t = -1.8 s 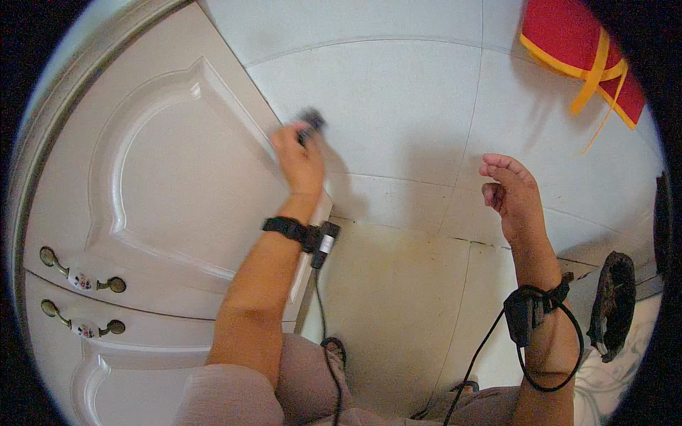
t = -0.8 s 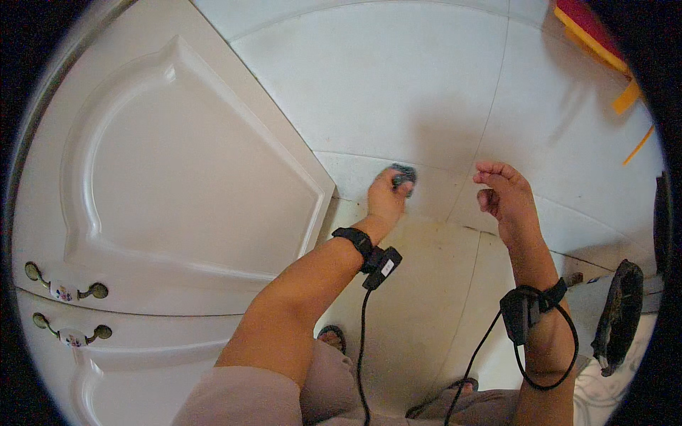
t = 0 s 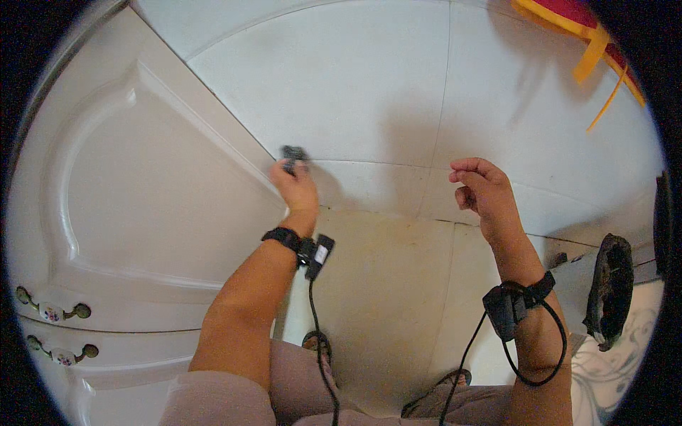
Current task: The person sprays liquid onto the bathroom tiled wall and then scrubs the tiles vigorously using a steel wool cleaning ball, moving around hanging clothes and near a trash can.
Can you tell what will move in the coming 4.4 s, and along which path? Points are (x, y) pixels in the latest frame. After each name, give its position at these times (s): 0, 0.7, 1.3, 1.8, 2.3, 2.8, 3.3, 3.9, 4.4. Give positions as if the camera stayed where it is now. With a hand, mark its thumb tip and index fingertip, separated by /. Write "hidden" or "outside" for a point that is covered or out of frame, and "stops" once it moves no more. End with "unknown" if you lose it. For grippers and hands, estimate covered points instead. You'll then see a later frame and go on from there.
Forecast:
gray steel wool ball: (294, 159) (408, 143) (389, 171) (435, 182) (476, 167) (481, 155) (400, 99) (470, 177) (497, 173)
left hand: (301, 164)/(290, 161) (394, 154)/(387, 142) (375, 177)/(393, 173) (419, 185)/(432, 182) (461, 174)/(468, 170) (468, 164)/(466, 161) (401, 126)/(394, 123) (463, 180)/(466, 174) (495, 177)/(489, 172)
right hand: (460, 171)/(452, 166) (455, 183)/(449, 179) (449, 177)/(444, 173) (459, 180)/(453, 176) (478, 177)/(473, 183) (521, 146)/(514, 150) (546, 138)/(539, 136) (575, 143)/(570, 139) (601, 156)/(598, 153)

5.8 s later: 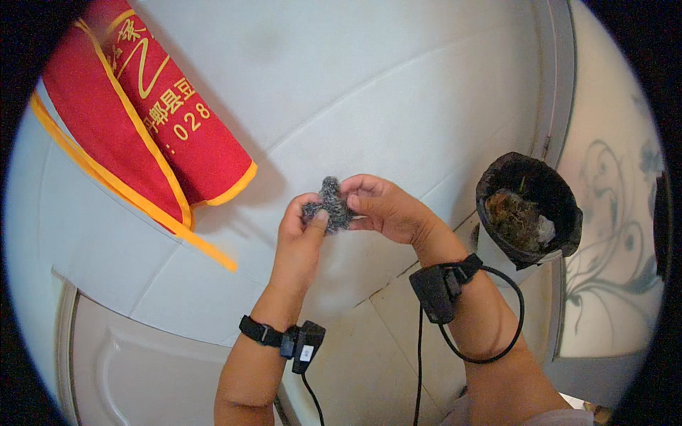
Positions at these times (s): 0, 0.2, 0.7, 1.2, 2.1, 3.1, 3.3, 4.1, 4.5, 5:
gray steel wool ball: (329, 208) (336, 195) (310, 175) (421, 183) (395, 116) (417, 170) (450, 169) (430, 205) (462, 166) (427, 139)
left hand: (322, 214)/(320, 198) (324, 213)/(322, 199) (325, 229)/(297, 196) (322, 316)/(320, 295) (264, 296)/(250, 274) (276, 299)/(264, 275) unknown
right hand: (347, 197)/(337, 190) (328, 206)/(321, 191) (322, 186)/(315, 162) (421, 187)/(420, 172) (392, 131)/(397, 111) (421, 187)/(422, 172) (440, 175)/(447, 168) (425, 211)/(432, 206) (459, 170)/(467, 164) (433, 153)/(437, 136)

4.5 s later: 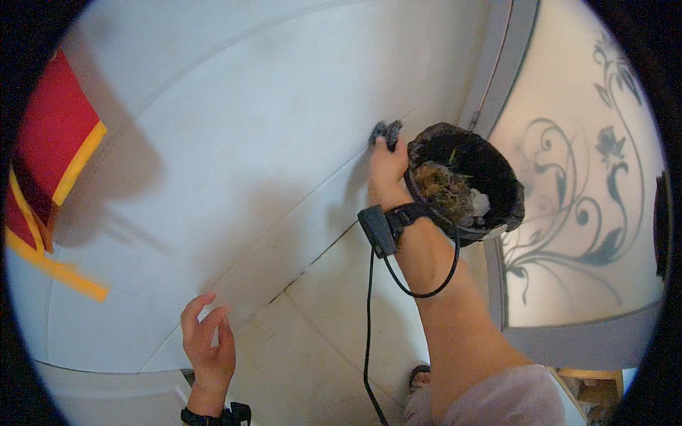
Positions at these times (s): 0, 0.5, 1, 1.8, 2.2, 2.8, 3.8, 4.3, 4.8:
gray steel wool ball: (386, 134) (351, 101) (241, 160) (248, 202) (305, 226) (345, 221) (252, 233) (232, 287) (299, 235)
left hand: (218, 321)/(222, 308) (232, 315)/(241, 305) (227, 323)/(236, 311) (236, 355)/(239, 349) (242, 342)/(244, 336) (240, 363)/(244, 358) (255, 352)/(260, 348) (241, 369)/(245, 365) (235, 379)/(239, 375)
right hand: (382, 139)/(392, 133) (357, 116)/(363, 98) (267, 154)/(246, 138) (269, 208)/(255, 198) (308, 237)/(309, 228) (343, 222)/(347, 216) (283, 216)/(271, 204) (245, 272)/(234, 268) (287, 241)/(293, 237)

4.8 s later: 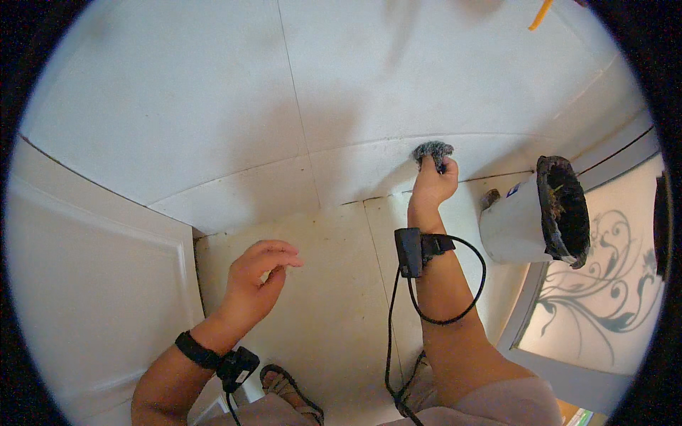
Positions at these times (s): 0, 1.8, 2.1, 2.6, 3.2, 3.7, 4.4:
gray steel wool ball: (433, 155) (366, 121) (383, 151) (386, 174) (361, 164) (325, 198) (314, 218)
left hand: (281, 267)/(296, 264) (297, 276)/(311, 272) (302, 273)/(316, 272) (302, 280)/(318, 278) (309, 273)/(326, 270) (303, 240)/(301, 205) (296, 260)/(304, 245)
right hand: (417, 153)/(425, 153) (359, 119)/(372, 120) (375, 147)/(386, 149) (389, 173)/(396, 169) (372, 174)/(375, 165) (331, 200)/(341, 197) (317, 221)/(327, 215)

